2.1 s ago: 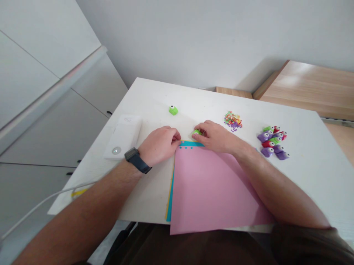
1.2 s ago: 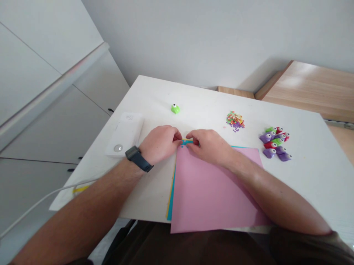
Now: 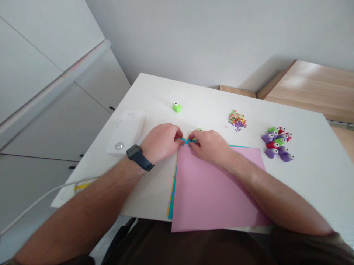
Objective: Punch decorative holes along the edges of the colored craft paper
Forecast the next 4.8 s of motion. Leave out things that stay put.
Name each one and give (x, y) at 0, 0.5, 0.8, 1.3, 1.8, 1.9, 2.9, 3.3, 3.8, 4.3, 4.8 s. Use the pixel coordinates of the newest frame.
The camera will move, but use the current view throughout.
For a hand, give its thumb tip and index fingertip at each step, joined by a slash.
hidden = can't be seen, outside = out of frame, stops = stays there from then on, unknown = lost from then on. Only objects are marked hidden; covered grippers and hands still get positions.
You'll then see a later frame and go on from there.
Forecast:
tiny pink paper cutout: (187, 142) (187, 142) (187, 141) (187, 140) (188, 141) (188, 141) (189, 140) (218, 120) hidden hidden hidden
right hand: (192, 143)/(190, 140) (190, 142)/(190, 140) (190, 142)/(189, 140) (189, 140)/(188, 139) (190, 141)/(189, 140) (190, 141)/(189, 140) (192, 140)/(190, 141) (222, 122)/(221, 123) (237, 120)/(237, 121) (237, 119)/(237, 120) (202, 134)/(200, 126)

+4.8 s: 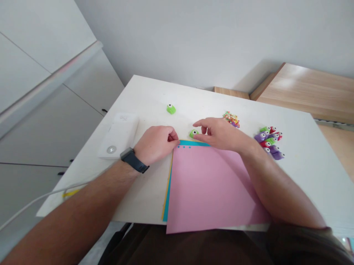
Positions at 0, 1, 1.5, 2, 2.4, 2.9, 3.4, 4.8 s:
green craft punch: (194, 134) (194, 140) (193, 140) (193, 140) (192, 140) (192, 139) (192, 139) (191, 144)
pink paper sheet: (213, 186) (212, 182) stops
right hand: (196, 135)/(194, 127) (198, 139)/(192, 136) (197, 139)/(191, 136) (197, 138)/(191, 136) (197, 138)/(190, 136) (197, 138)/(191, 136) (197, 138)/(191, 135) (198, 142)/(191, 141)

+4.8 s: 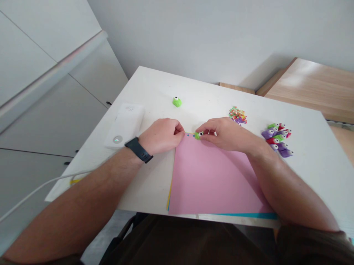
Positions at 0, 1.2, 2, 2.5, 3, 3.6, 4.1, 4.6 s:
left hand: (184, 133)/(182, 136) (185, 133)/(183, 136) (184, 133)/(182, 135) (186, 128)/(186, 127) (195, 138)/(201, 136) (195, 141)/(200, 138) (196, 142)/(198, 139) (196, 142)/(196, 140)
right hand: (204, 136)/(197, 134) (204, 136)/(196, 134) (204, 135)/(197, 130) (204, 130)/(207, 134) (202, 132)/(210, 139) stops

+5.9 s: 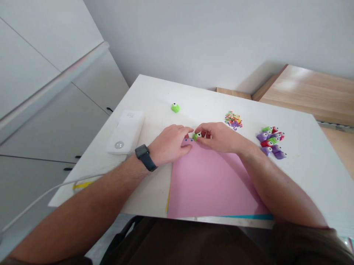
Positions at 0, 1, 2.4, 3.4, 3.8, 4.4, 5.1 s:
green craft punch: (197, 136) (203, 129) (202, 126) stops
left hand: (190, 144)/(194, 133) (191, 145)/(193, 142) (190, 146)/(191, 142) stops
right hand: (200, 139)/(196, 136) (204, 130)/(203, 125) (200, 139)/(199, 142) stops

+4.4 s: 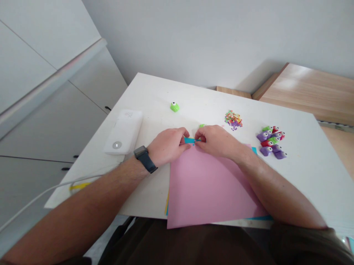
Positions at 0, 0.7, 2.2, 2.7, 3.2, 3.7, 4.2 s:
left hand: (190, 145)/(188, 141) (190, 145)/(188, 141) (184, 141)/(187, 137) (184, 137)/(189, 135) (187, 137)/(190, 136) (185, 137)/(189, 135) (183, 138)/(188, 136)
right hand: (199, 141)/(197, 141) (199, 141)/(197, 142) (199, 142)/(197, 142) (199, 142)/(197, 142) (199, 141)/(197, 142) (201, 139)/(199, 141) (233, 121)/(232, 122)

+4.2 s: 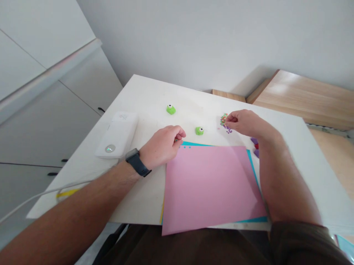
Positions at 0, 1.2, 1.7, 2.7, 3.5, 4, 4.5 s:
green craft punch: (199, 131) (201, 132) (196, 138) (196, 138) (195, 139) (195, 139) (195, 143)
left hand: (180, 141)/(184, 139) (180, 152)/(178, 144) (181, 146)/(180, 148) (184, 143)/(179, 147) stops
right hand: (229, 124)/(228, 125) (204, 134)/(198, 129) (201, 138)/(194, 135) (202, 139)/(195, 136) (202, 140)/(195, 137) (202, 140)/(196, 138) (202, 145)/(196, 142)

